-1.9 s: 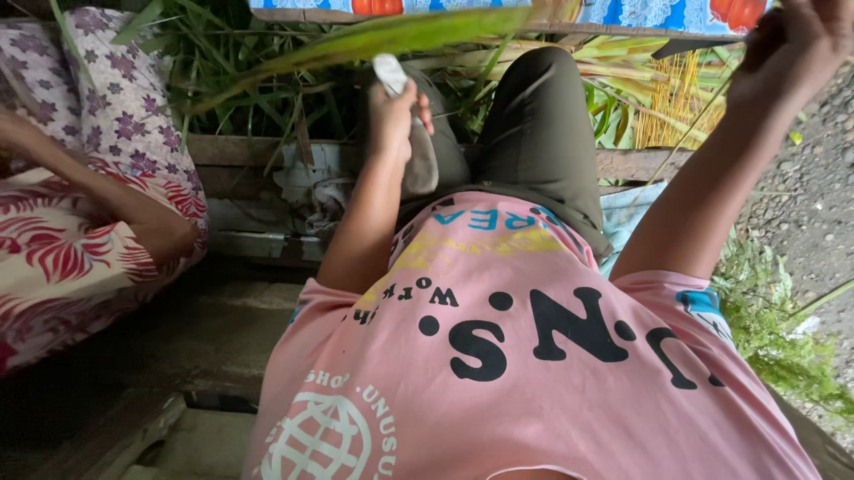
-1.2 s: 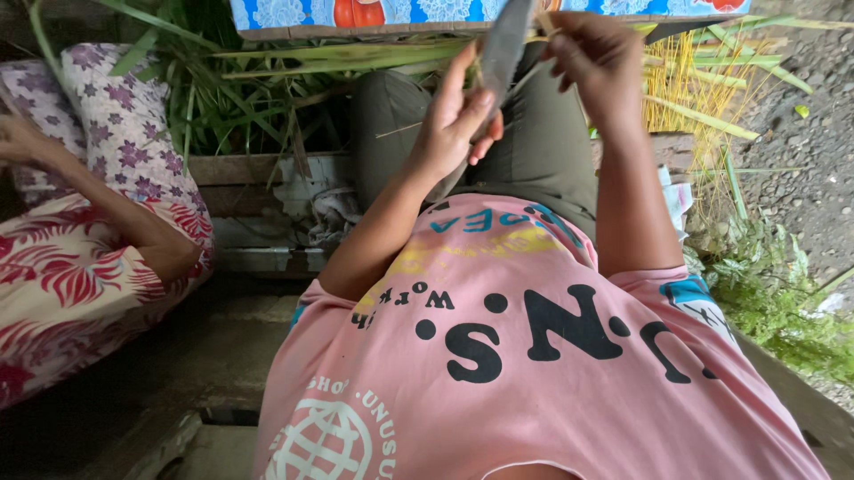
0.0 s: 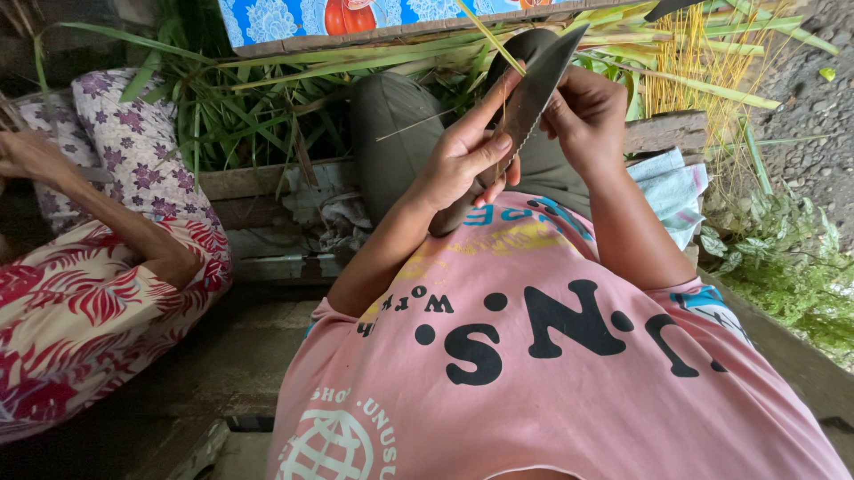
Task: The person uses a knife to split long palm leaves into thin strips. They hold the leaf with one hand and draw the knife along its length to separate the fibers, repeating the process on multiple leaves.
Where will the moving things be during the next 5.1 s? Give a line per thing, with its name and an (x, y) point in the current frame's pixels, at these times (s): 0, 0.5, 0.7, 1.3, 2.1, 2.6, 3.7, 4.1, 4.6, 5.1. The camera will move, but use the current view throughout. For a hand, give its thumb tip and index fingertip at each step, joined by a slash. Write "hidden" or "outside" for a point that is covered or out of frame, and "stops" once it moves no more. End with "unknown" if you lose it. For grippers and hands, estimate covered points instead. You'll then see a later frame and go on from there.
large serrated knife: (515, 123) (518, 125) (517, 127) (513, 142) (492, 106) (534, 114) (481, 78) (471, 70) (515, 95) (479, 82)
long palm leaf strip: (499, 45) (499, 44) (498, 45) (496, 55) (497, 47) (495, 47) (461, 38) (456, 30) (485, 43) (462, 34)
left hand: (512, 138)/(513, 70) (514, 141)/(513, 73) (512, 142)/(514, 75) (496, 158)/(512, 97) (483, 126)/(487, 57) (513, 141)/(515, 81) (475, 115)/(469, 51) (467, 106)/(457, 43) (505, 129)/(498, 63) (477, 105)/(468, 46)
right hand: (541, 85)/(536, 103) (543, 85)/(538, 108) (544, 88)/(542, 116) (546, 111)/(561, 130) (545, 110)/(537, 124) (540, 105)/(541, 122) (547, 107)/(534, 106) (552, 113)/(541, 106) (524, 82)/(529, 112) (538, 104)/(530, 107)

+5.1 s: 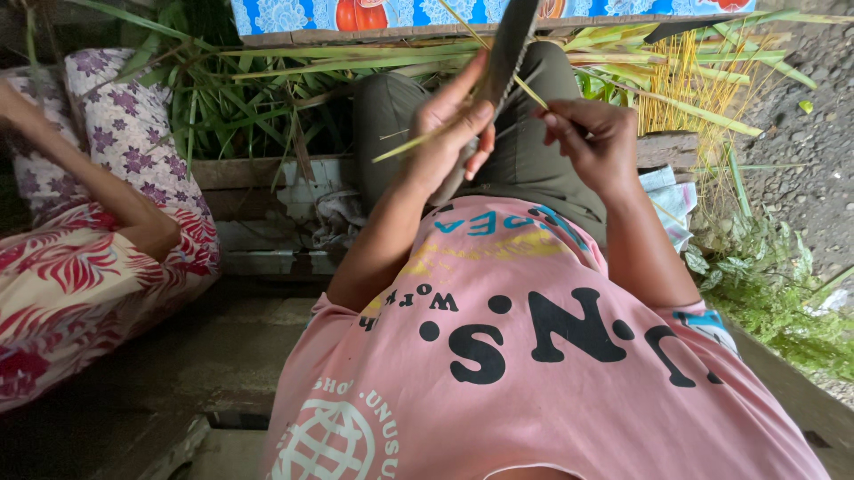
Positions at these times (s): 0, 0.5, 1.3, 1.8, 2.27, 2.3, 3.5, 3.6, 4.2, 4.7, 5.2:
large serrated knife: (492, 88) (498, 83) (452, 55) (511, 75) (495, 62) (491, 63) (377, 39) (379, 41) (464, 91) (350, 72) (442, 109)
long palm leaf strip: (479, 40) (480, 38) (438, 18) (463, 12) (450, 7) (451, 10) (514, 67) (518, 66) (508, 96) (446, 64) (482, 80)
left hand: (490, 110)/(484, 52) (490, 109)/(484, 51) (454, 87)/(440, 26) (500, 114)/(496, 53) (489, 103)/(479, 43) (485, 101)/(474, 39) (385, 65)/(352, 12) (370, 61)/(338, 9) (456, 117)/(442, 68) (352, 82)/(325, 33) (437, 131)/(418, 70)
right hand: (548, 114)/(539, 116) (555, 110)/(544, 105) (540, 101)/(532, 103) (543, 83)/(537, 86) (540, 78)/(530, 82) (541, 81)/(532, 84) (622, 111)/(618, 109) (649, 105)/(639, 102) (553, 78)/(541, 69) (594, 125)/(587, 113) (560, 127)/(555, 130)

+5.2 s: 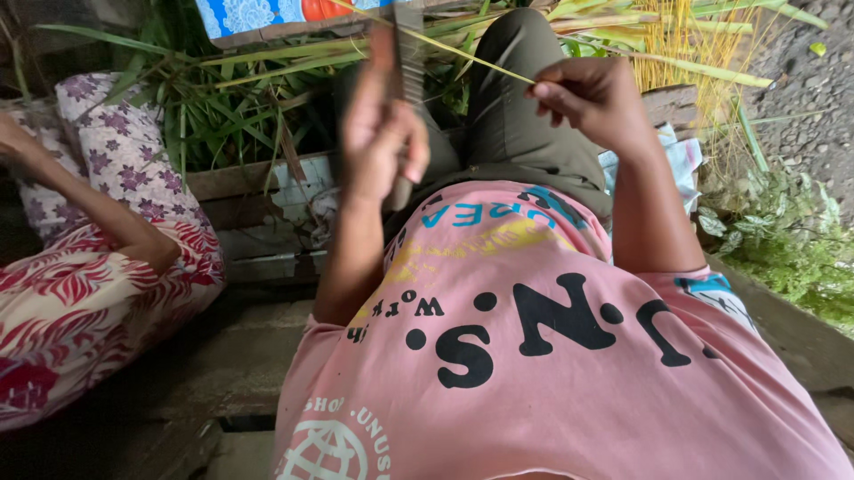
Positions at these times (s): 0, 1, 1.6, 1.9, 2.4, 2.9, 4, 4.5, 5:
large serrated knife: (407, 83) (479, 105) (484, 101) (488, 95) (481, 87) (429, 59) (419, 51) (469, 64) (449, 61)
long palm leaf strip: (447, 48) (385, 44) (418, 55) (433, 40) (427, 28) (460, 67) (460, 68) (433, 27) (418, 32)
left hand: (404, 106)/(377, 44) (459, 142)/(461, 71) (470, 136)/(467, 67) (475, 126)/(468, 58) (467, 123)/(462, 65) (429, 93)/(412, 36) (420, 88)/(399, 32) (462, 104)/(448, 48) (443, 101)/(428, 45)
right hand: (536, 89)/(533, 94) (497, 83)/(502, 105) (509, 97)/(504, 95) (503, 90)/(495, 97) (501, 93)/(497, 108) (519, 115)/(508, 120) (531, 121)/(523, 128) (490, 68)/(487, 75) (489, 83)/(486, 95)

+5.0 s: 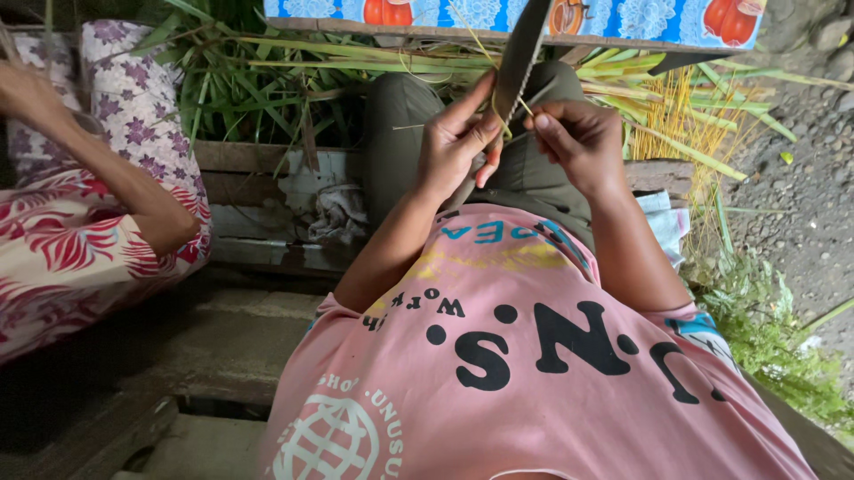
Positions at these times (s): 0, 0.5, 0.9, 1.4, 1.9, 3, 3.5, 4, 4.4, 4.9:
large serrated knife: (508, 88) (431, 64) (456, 74) (421, 69) (382, 67) (482, 85) (487, 83) (501, 80) (520, 97) (525, 98)
long palm leaf strip: (486, 56) (491, 98) (493, 88) (485, 89) (485, 92) hidden hidden (447, 35) (481, 42) (487, 42)
left hand: (495, 122)/(493, 69) (433, 89)/(412, 37) (458, 103)/(440, 47) (425, 87)/(400, 37) (388, 73)/(354, 25) (474, 124)/(472, 64) (483, 110)/(478, 34) (498, 108)/(488, 47) (514, 124)/(511, 55) (513, 130)/(513, 69)
right hand: (537, 116)/(530, 127) (567, 161)/(558, 166) (547, 134)/(539, 136) (559, 140)/(555, 149) (591, 151)/(586, 156) unknown

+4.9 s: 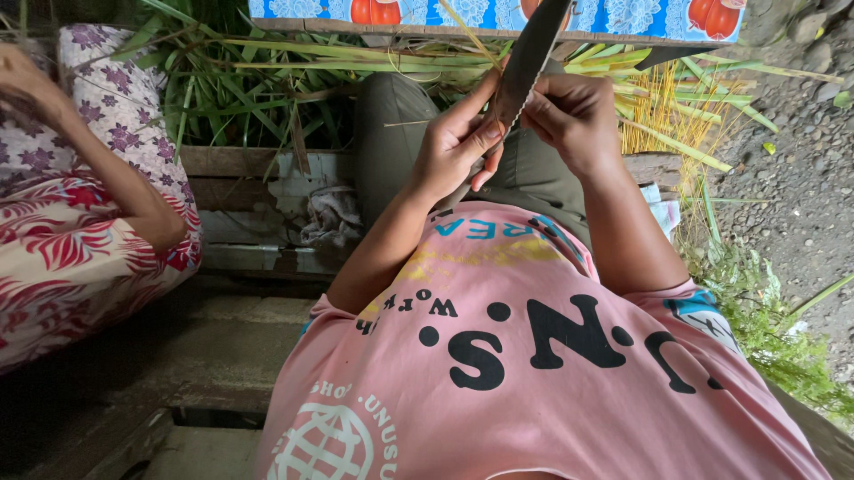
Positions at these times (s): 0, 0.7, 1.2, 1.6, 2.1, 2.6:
large serrated knife: (512, 93) (446, 75) (518, 106) (463, 85) (466, 85) (513, 106)
long palm leaf strip: (472, 37) (512, 85) (489, 57) (494, 80) (534, 79) (497, 68)
left hand: (501, 126)/(500, 64) (450, 96)/(435, 41) (508, 128)/(508, 78) (463, 99)/(460, 53) (467, 108)/(457, 51) (504, 130)/(511, 79)
right hand: (520, 90)/(521, 118) (548, 120)/(540, 127) (532, 101)/(532, 127) (543, 124)/(536, 130) (565, 122)/(554, 126) (549, 128)/(541, 134)

